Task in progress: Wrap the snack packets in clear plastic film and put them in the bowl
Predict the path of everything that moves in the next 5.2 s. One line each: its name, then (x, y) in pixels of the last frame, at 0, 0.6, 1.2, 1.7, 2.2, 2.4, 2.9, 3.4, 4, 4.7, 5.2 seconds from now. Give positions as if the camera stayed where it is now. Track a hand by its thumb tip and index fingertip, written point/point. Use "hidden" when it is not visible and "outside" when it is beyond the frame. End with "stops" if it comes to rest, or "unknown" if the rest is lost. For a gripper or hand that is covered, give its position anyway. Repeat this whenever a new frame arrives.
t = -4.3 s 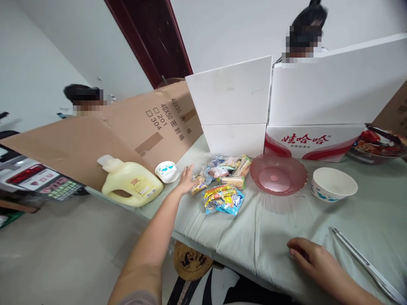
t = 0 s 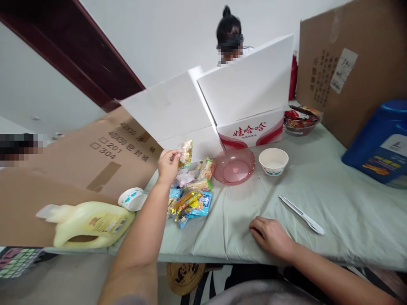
teal and orange snack packet: (186, 152) (264, 216) (253, 212) (240, 215) (241, 216) (241, 216) (244, 212) (227, 217) (226, 165) (235, 167) (235, 167)
clear plastic film sheet: (184, 154) (264, 214) (255, 218) (243, 219) (246, 233) (249, 234) (248, 232) (246, 230) (242, 227) (251, 230) (256, 235)
metal tongs: (302, 214) (293, 207) (287, 208) (325, 215) stops
left hand: (179, 156)/(182, 154) (255, 214)/(261, 206) (237, 223)/(240, 221) (215, 220)/(216, 215) (228, 243)/(235, 235) (239, 246)/(242, 247) (246, 225)/(248, 206) (223, 227)/(225, 209) (221, 157)/(222, 157) (240, 227)/(236, 206) (254, 231)/(253, 214)
right hand: (253, 229)/(250, 232) (301, 216)/(296, 208) (303, 214)/(293, 208) (267, 239)/(261, 225) (288, 253)/(282, 262) (283, 235)/(273, 232) (260, 204)/(252, 195) (261, 205)/(253, 197) (259, 204)/(252, 197) (268, 210)/(267, 196) (262, 209)/(264, 189)

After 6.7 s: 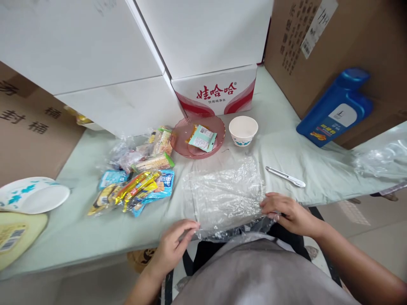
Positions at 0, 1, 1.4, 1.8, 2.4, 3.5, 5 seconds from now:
left hand: (193, 229)/(198, 227) (200, 193)/(202, 189) (219, 202)/(217, 183) (212, 202)/(206, 182) (196, 226)/(199, 221) (216, 197)/(216, 189) (232, 224)/(234, 200)
right hand: (270, 214)/(263, 215) (243, 185)/(240, 177) (255, 178)/(255, 165) (241, 207)/(237, 181) (267, 211)/(259, 210) (240, 209)/(236, 190) (248, 216)/(239, 215)

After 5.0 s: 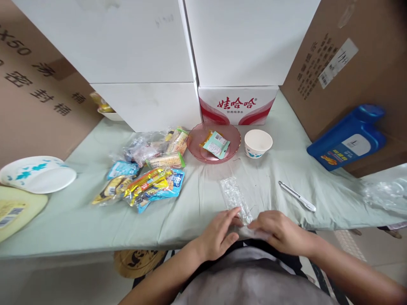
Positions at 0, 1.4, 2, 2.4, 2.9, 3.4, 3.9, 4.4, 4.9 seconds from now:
clear plastic film sheet: (237, 203) (235, 198) (235, 210) (232, 195) (231, 195) (230, 200) (254, 144) hidden hidden
left hand: (240, 235)/(244, 211) (226, 190)/(230, 190) (231, 197)/(238, 194) (225, 198)/(235, 177) (220, 192)/(228, 193) (217, 185)/(225, 187) (221, 185)/(225, 186) (222, 186)/(226, 186) (184, 186)/(184, 175)
right hand: (258, 230)/(248, 227) (240, 203)/(237, 194) (241, 232)/(235, 230) (234, 189)/(231, 186) (233, 184)/(234, 186) (234, 210)/(228, 205) (251, 144)/(250, 143) (258, 145)/(258, 145) (284, 198)/(282, 184)

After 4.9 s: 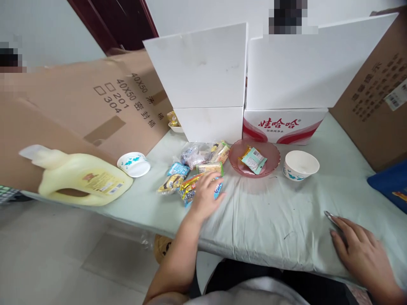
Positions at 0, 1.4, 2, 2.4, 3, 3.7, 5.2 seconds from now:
bunch of yellow snack sticks: (192, 187) (264, 206) (269, 207) (267, 205) (272, 218) (273, 219) (259, 159)
clear plastic film sheet: (192, 186) (267, 201) (272, 203) (268, 201) (271, 217) (260, 212) (279, 229)
left hand: (223, 192)/(225, 183) (260, 206)/(261, 195) (258, 204)/(263, 194) (254, 194)/(253, 196) (248, 194)/(247, 193) (242, 184)/(239, 185) (252, 229)/(262, 208)
right hand: (332, 234)/(329, 216) (286, 214)/(272, 204) (319, 218)/(315, 211) (295, 205)/(294, 207) (313, 224)/(312, 226) (310, 230)/(304, 219) (265, 165)/(257, 155)

